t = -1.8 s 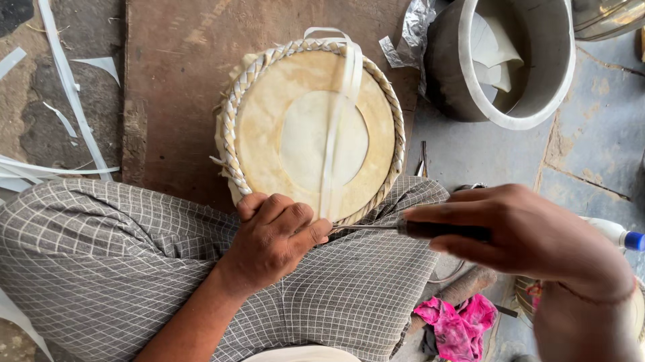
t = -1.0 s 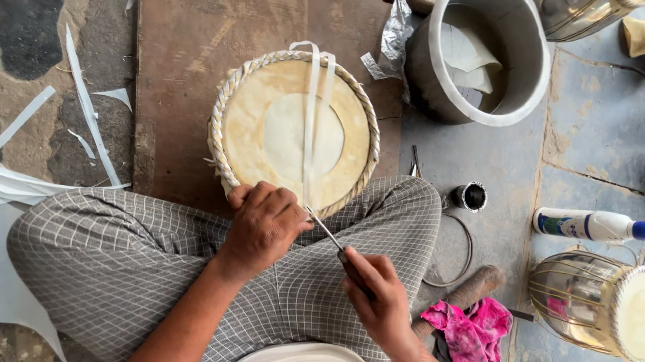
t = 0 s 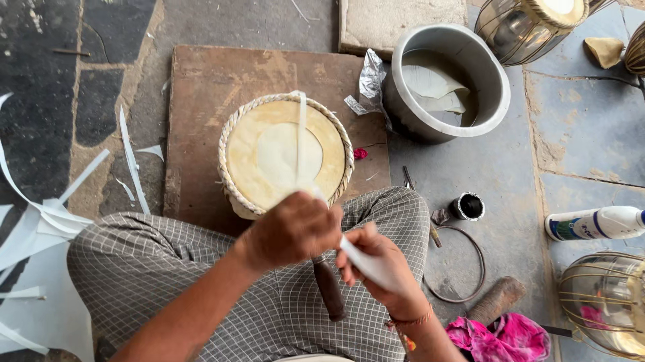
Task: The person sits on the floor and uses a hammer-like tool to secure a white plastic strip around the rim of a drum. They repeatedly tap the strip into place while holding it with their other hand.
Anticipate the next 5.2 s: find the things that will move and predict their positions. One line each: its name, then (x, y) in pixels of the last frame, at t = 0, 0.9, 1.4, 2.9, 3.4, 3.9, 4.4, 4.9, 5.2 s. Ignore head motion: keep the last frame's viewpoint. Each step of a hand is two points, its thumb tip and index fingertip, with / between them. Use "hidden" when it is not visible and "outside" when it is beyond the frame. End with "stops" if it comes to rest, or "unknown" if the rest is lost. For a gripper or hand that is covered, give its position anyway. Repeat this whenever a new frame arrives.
awl with dark wooden handle: (322, 274) (322, 274) (324, 270) (362, 325) (338, 335) (338, 335) (338, 335) (338, 335) (345, 340)
long white plastic lacing strip: (322, 216) (297, 199) (291, 180) (306, 161) (312, 235) (310, 228) (301, 231) (303, 230) (309, 218)
left hand: (340, 231)/(326, 232) (317, 239)/(314, 246) (298, 211)/(285, 211) (302, 216)/(294, 214) (291, 217)/(291, 199) (308, 207)/(297, 205) (296, 237)/(290, 222) (301, 236)/(295, 222) (303, 235)/(296, 221)
right hand: (364, 230)/(340, 244) (332, 262)/(334, 259) (315, 285)/(326, 251) (367, 348)/(364, 326) (381, 298)/(389, 305) (321, 243)/(316, 238) (315, 243)/(308, 252) (333, 274)/(332, 252) (373, 356)/(369, 335)

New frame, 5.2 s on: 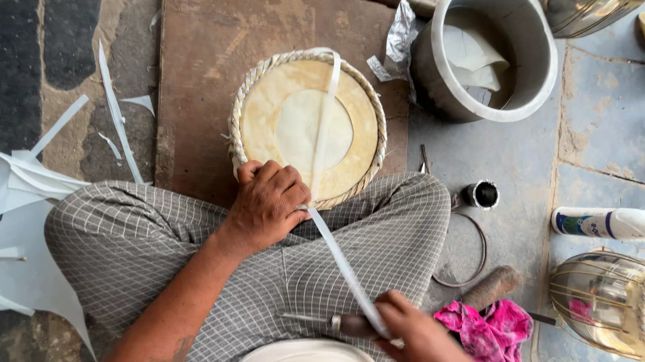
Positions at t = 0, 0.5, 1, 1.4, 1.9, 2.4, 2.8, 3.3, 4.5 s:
awl with dark wooden handle: (345, 323) (588, 313) (453, 185) (375, 157) (360, 180) (370, 256) (332, 258) (337, 268) (337, 268)
long white plastic lacing strip: (322, 226) (322, 226) (322, 226) (322, 226) (322, 226) (322, 226) (315, 183) (321, 160) (320, 202)
left hand: (312, 217)/(306, 203) (314, 219)/(307, 203) (315, 225)/(310, 208) (321, 222)/(313, 214) (320, 219)/(314, 209) (324, 214)/(315, 201) (303, 204)/(305, 194) (362, 97)/(354, 87) (355, 240)/(351, 234)
right hand: (371, 339)/(368, 318) outside (550, 169)/(548, 156) (451, 146)/(446, 136) (409, 215)/(389, 200) (373, 277)/(371, 238) (333, 262)/(330, 233) (360, 241)/(352, 225) (357, 255)/(358, 244)

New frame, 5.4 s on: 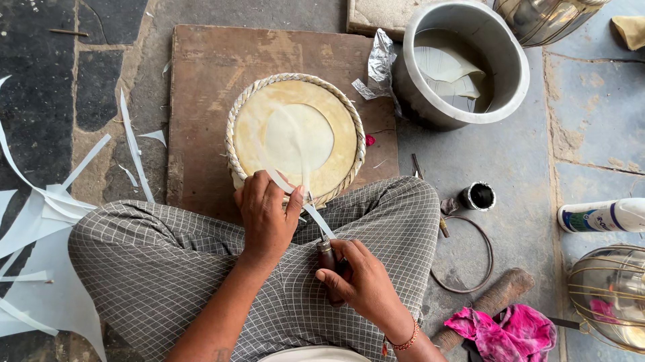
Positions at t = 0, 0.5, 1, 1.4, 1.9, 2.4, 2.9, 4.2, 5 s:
awl with dark wooden handle: (326, 256) (328, 257) (327, 258) (326, 264) (363, 337) (346, 342) (346, 342) hidden (363, 193)
long white plastic lacing strip: (292, 187) (298, 183) (290, 185) (304, 189) (323, 231) (328, 233) (324, 97) stops
left hand: (303, 191)/(289, 186) (315, 194)/(300, 192) (307, 191)/(292, 198) (318, 198)/(303, 197) (304, 197)/(303, 194) (301, 210)/(303, 194) (311, 213)/(304, 199) (305, 133)/(282, 129) (331, 139)/(310, 128)
right hand: (316, 275)/(330, 245) (315, 276)/(331, 251) (314, 276)/(329, 255) (321, 269)/(322, 256) (377, 360)/(359, 330) (321, 212)/(331, 222) (454, 227)/(452, 219) (389, 315)/(369, 306) (364, 214)/(371, 181)

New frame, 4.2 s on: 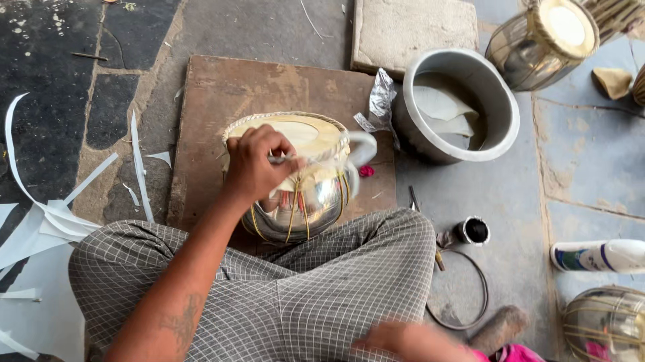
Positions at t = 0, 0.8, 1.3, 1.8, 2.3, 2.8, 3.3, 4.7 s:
awl with dark wooden handle: hidden (362, 224) (360, 226) (342, 206) (316, 216) (302, 224) stops
long white plastic lacing strip: (358, 151) (358, 151) (358, 151) (358, 151) (307, 121) (359, 197) (389, 146) (275, 153)
left hand: (308, 163)/(286, 157) (333, 170)/(314, 159) (342, 188)/(318, 158) (339, 162)/(316, 142) (311, 154)/(303, 152) (320, 170)/(320, 166) (296, 153)/(283, 151) (321, 170)/(314, 167)
right hand: (383, 350)/(363, 339) (362, 245)/(369, 212) (357, 253)/(369, 216) (335, 225)/(349, 197) (322, 233)/(319, 210) (344, 204)/(331, 207) (415, 196)/(409, 195) (293, 236)/(315, 214)

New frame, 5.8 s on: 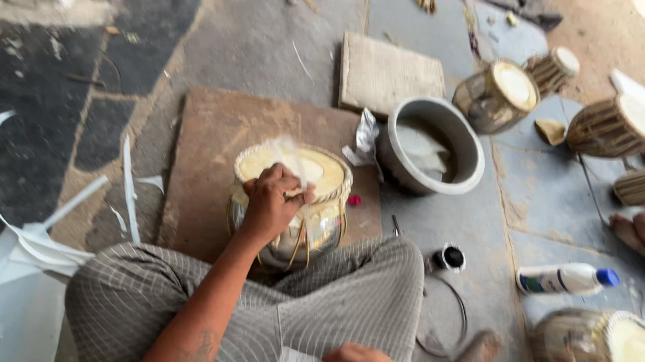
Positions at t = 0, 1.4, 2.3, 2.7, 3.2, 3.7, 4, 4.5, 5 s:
awl with dark wooden handle: (317, 357) hidden (366, 338) (355, 249) (362, 246) (359, 235) (327, 242) (317, 248) (317, 248)
long white plastic lacing strip: (287, 159) (330, 281) (334, 237) (334, 237) (334, 237) (334, 237) (334, 237) (340, 202) (407, 257)
left hand: (312, 196)/(302, 191) (308, 209)/(305, 197) (318, 213)/(304, 190) (323, 217)/(304, 190) (329, 220)/(308, 192) (332, 217)/(300, 199) (328, 208)/(301, 199) (316, 204)/(318, 203) (303, 184)/(302, 178)
right hand: outside/(325, 350) (322, 259)/(339, 265) (366, 353)/(352, 325) (350, 271)/(354, 234) (364, 272)/(355, 238) (356, 257)/(355, 225) (333, 255)/(324, 233) (342, 209)/(316, 227) (494, 324)/(479, 328)

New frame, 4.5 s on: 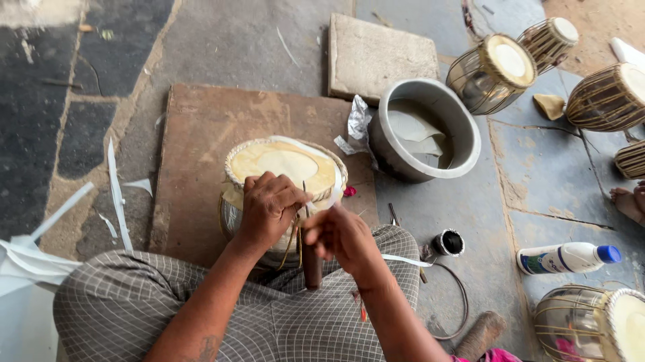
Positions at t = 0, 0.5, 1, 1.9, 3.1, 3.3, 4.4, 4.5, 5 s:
long white plastic lacing strip: (331, 196) (399, 249) (268, 182) (258, 169) (311, 224) (303, 177) (331, 274) (331, 265) (316, 276)
left hand: (307, 199)/(309, 198) (292, 179)/(291, 173) (309, 195)/(301, 171) (291, 180)/(284, 180) (297, 198)/(299, 186) (299, 197)/(298, 187) (298, 201)/(297, 192) stops
right hand: (334, 202)/(309, 222) (491, 313)/(476, 317) (300, 195)/(294, 184) (310, 251)/(316, 231) (320, 282)/(330, 288) (303, 204)/(315, 207) (335, 238)/(338, 250) (322, 233)/(325, 239) (302, 237)/(303, 241)

